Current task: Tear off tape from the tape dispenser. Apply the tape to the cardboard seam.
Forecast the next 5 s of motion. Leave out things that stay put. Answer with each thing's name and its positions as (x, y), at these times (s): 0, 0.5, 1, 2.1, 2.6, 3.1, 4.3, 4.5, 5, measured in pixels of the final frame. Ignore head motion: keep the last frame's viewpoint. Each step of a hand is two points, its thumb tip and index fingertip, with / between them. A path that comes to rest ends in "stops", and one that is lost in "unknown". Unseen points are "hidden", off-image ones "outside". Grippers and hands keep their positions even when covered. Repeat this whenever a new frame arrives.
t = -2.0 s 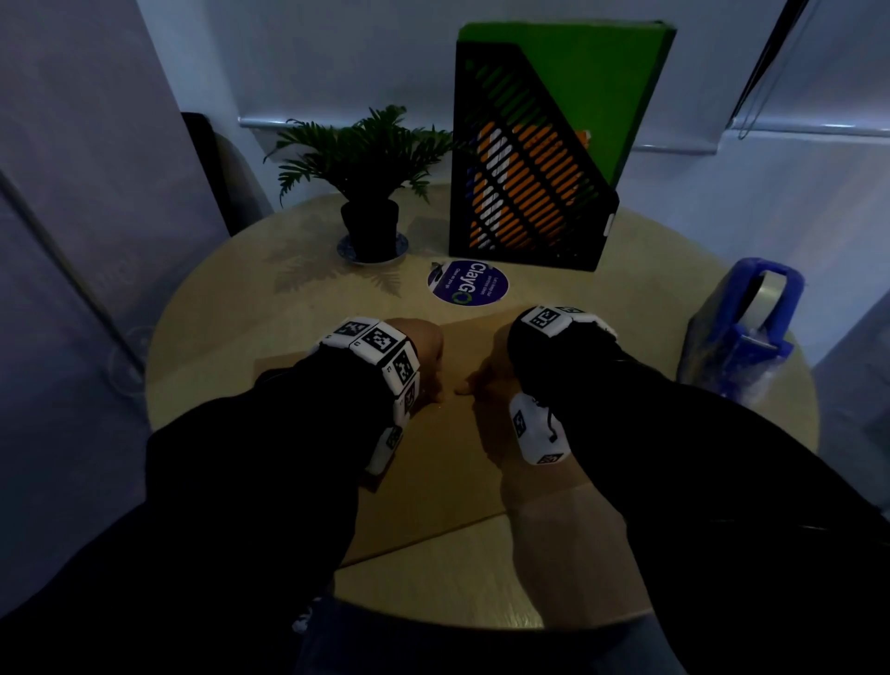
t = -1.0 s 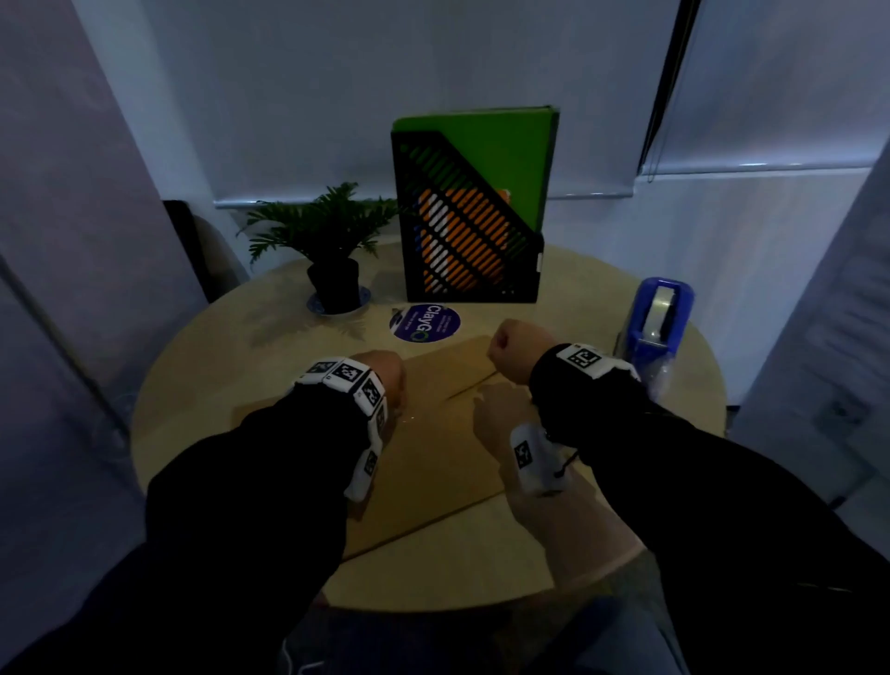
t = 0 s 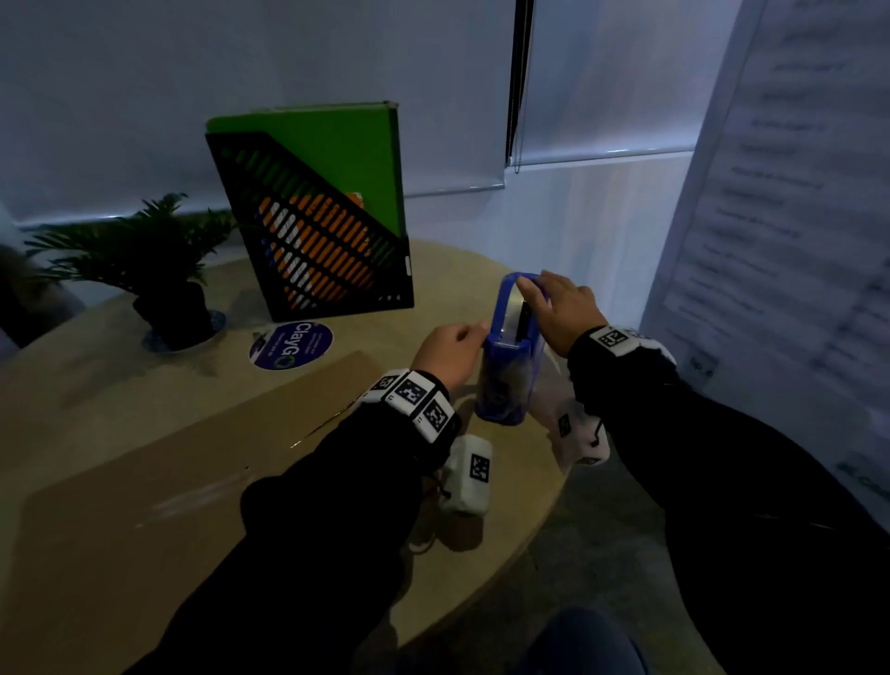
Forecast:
strip of clear tape: hidden hidden (513, 325) (509, 345) (505, 349) (444, 337) (308, 362) (295, 361) (268, 363)
left hand: (487, 322)/(487, 345) (508, 317)/(514, 338) (515, 316)/(518, 331) (522, 350)/(521, 365) (516, 357)/(517, 373) (428, 332)/(451, 339) (282, 373)/(314, 371) (268, 377)/(297, 376) (237, 392)/(269, 369)
right hand: (515, 275)/(526, 290) (510, 279)/(524, 287) (509, 275)/(525, 284) (506, 278)/(528, 291) (508, 277)/(527, 292) (491, 275)/(503, 264) (306, 347)/(316, 346) (294, 348)/(303, 352) (268, 347)/(284, 358)

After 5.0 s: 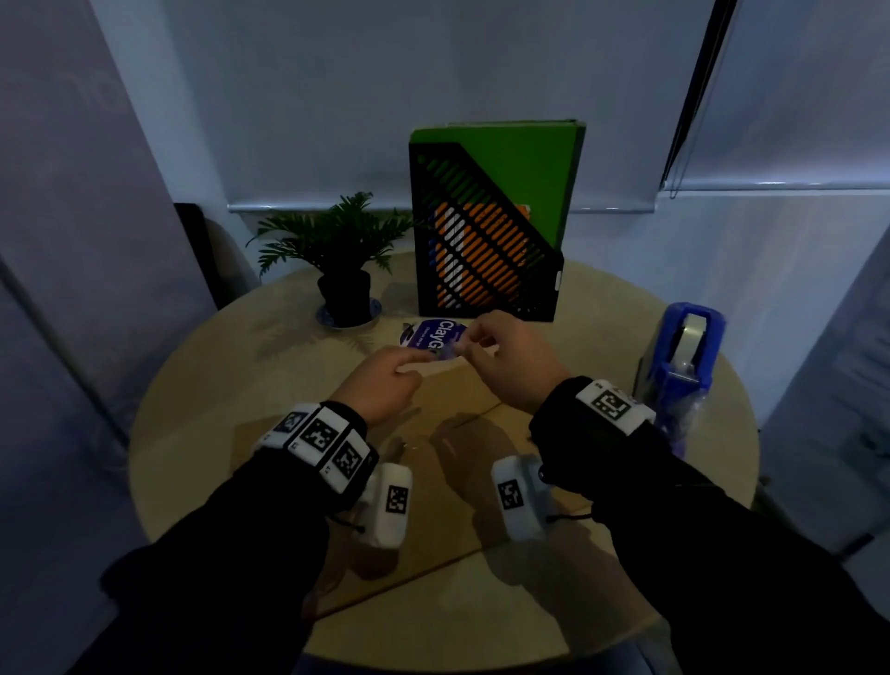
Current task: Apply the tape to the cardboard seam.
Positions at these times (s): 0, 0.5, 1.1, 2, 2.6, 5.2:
strip of clear tape: (446, 352) (458, 402) (458, 418) (456, 422) stops
left hand: (415, 374)/(440, 358) (414, 412)/(440, 414) (426, 414)/(444, 417) (425, 420)/(444, 418) (415, 430)/(454, 422) (423, 433)/(443, 431)
right hand: (456, 338)/(464, 351) (478, 386)/(503, 392) (473, 408)/(495, 408) (469, 417)/(490, 417) (468, 422)/(490, 417) (481, 423)/(486, 418)

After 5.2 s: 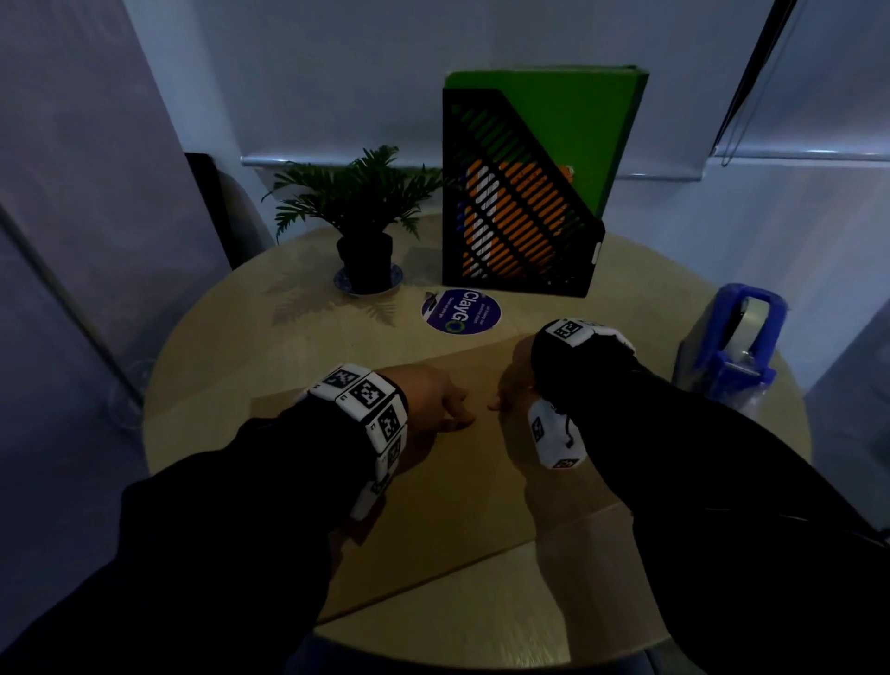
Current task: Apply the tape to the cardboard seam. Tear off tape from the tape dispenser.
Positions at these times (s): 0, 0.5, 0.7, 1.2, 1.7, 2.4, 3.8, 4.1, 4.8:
strip of clear tape: hidden hidden hidden hidden hidden hidden (763, 344) (757, 358) (746, 370)
left hand: (449, 413)/(468, 411) (455, 412)/(469, 415) (445, 415)/(470, 413) (461, 416)/(460, 415) (518, 304)/(544, 309) (729, 327)/(712, 358) (764, 343)/(756, 358) (754, 355)/(759, 374) (740, 377)/(744, 399)
right hand: (508, 404)/(512, 398) (475, 393)/(530, 394) (495, 403)/(524, 392) (513, 383)/(535, 399) (718, 276)/(689, 274) (771, 284)/(758, 318) (762, 285)/(760, 315) (755, 284)/(754, 321) (755, 288)/(756, 318)

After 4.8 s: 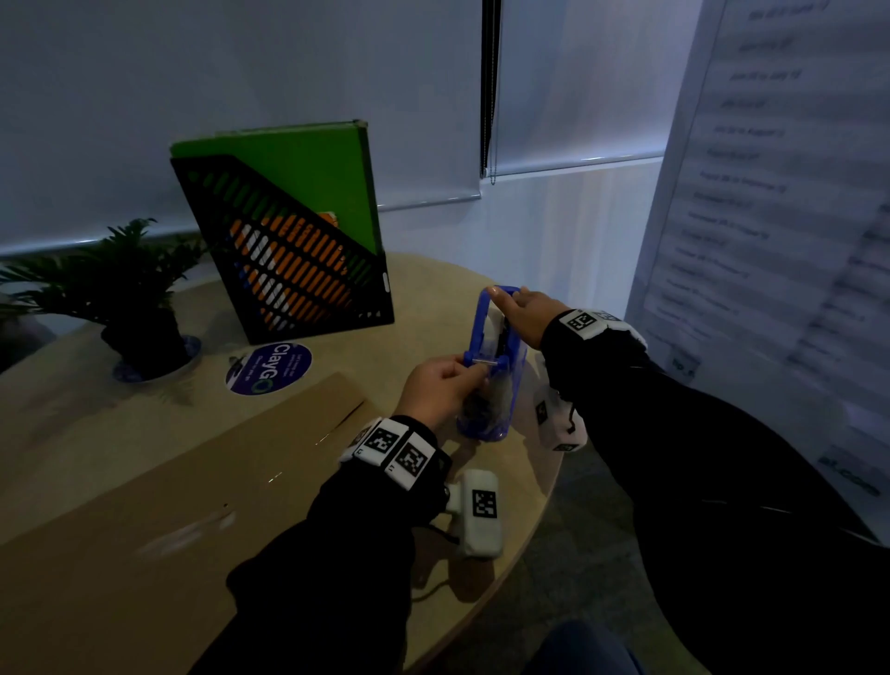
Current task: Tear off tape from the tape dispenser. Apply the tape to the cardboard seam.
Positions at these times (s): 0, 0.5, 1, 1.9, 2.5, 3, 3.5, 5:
strip of clear tape: (484, 362) (477, 386) (385, 358) (276, 388) (296, 394) (321, 427) (317, 440) (304, 450)
left hand: (485, 368)/(485, 387) (477, 391)/(466, 403) (387, 352)/(389, 364) (281, 396)/(291, 401) (267, 421)/(292, 416) (281, 453)/(307, 443) (272, 462)/(303, 451) (264, 464)/(294, 453)
right hand: (490, 289)/(511, 310) (491, 287)/(509, 303) (414, 307)/(417, 314) (281, 373)/(289, 380) (311, 363)/(336, 374) (339, 402)/(351, 408) (337, 424)/(352, 425) (321, 441)/(342, 432)

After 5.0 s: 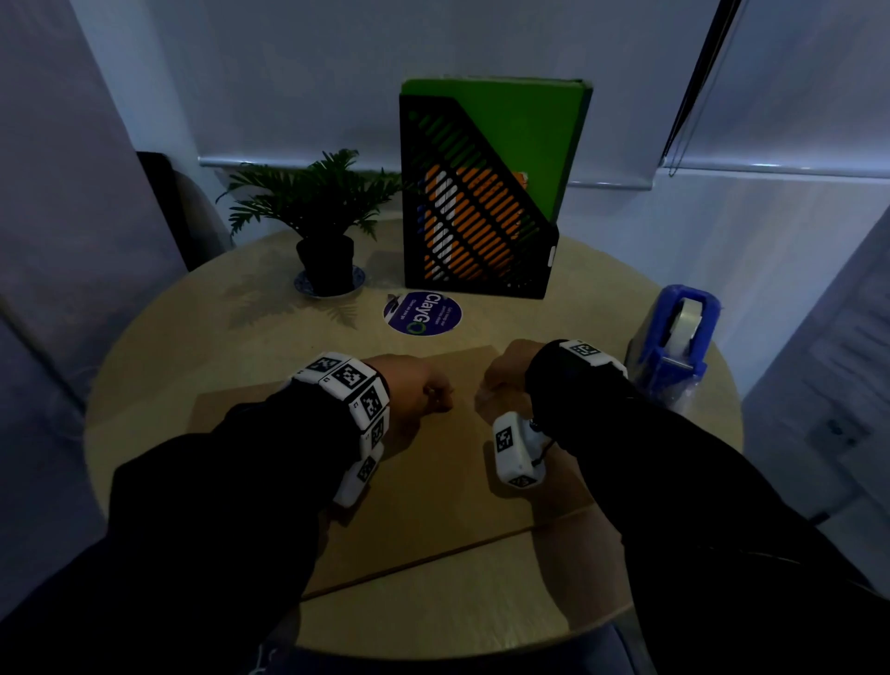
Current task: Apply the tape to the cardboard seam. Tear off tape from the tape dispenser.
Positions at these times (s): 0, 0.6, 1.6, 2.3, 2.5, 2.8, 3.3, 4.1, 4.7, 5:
left hand: (426, 400)/(447, 398) (439, 413)/(472, 399) (443, 416)/(461, 404) (439, 409)/(446, 412) (452, 406)/(453, 407) (457, 408)/(448, 410) (454, 407)/(445, 414) (512, 334)/(527, 333) (666, 339)/(660, 365) (686, 340)/(676, 356)

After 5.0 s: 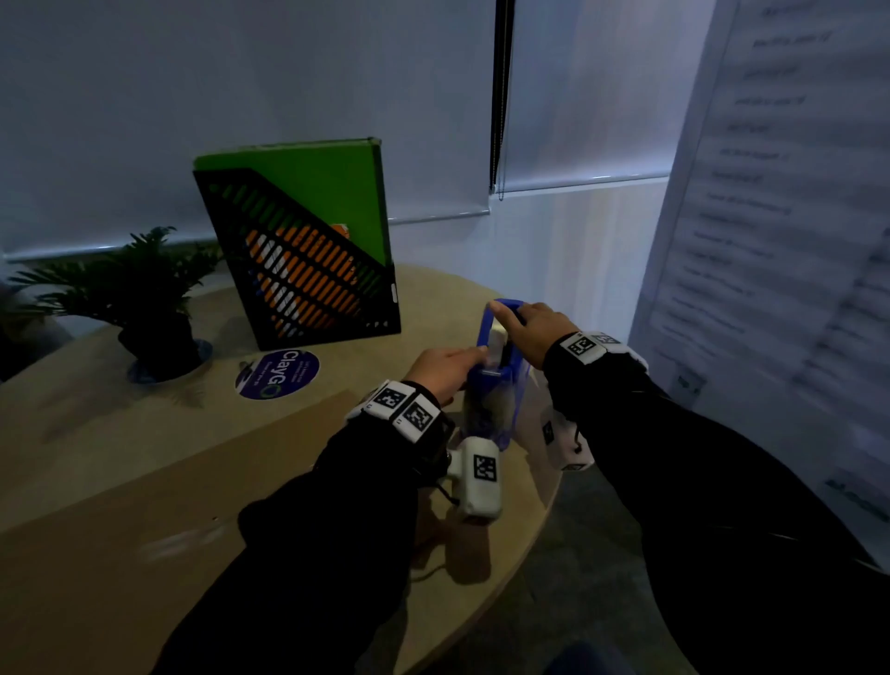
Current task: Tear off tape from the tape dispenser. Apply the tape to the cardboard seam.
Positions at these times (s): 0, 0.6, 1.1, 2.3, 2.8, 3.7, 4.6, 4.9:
strip of clear tape: hidden (493, 355) (493, 369) (365, 372) (327, 384) (326, 391) (355, 431) (352, 433)
left hand: (489, 350)/(492, 365) (494, 358)/(483, 366) (496, 377)/(492, 379) (361, 385)/(365, 379) (321, 395)/(328, 388) (290, 408)/(313, 389) (307, 459)/(323, 458) (308, 455)/(328, 459)
right hand: (491, 305)/(518, 340) (490, 300)/(518, 341) (487, 305)/(519, 346) (363, 363)/(368, 363) (324, 374)/(328, 372) (337, 377)/(360, 388) (369, 417)/(383, 427) (361, 422)/(379, 425)

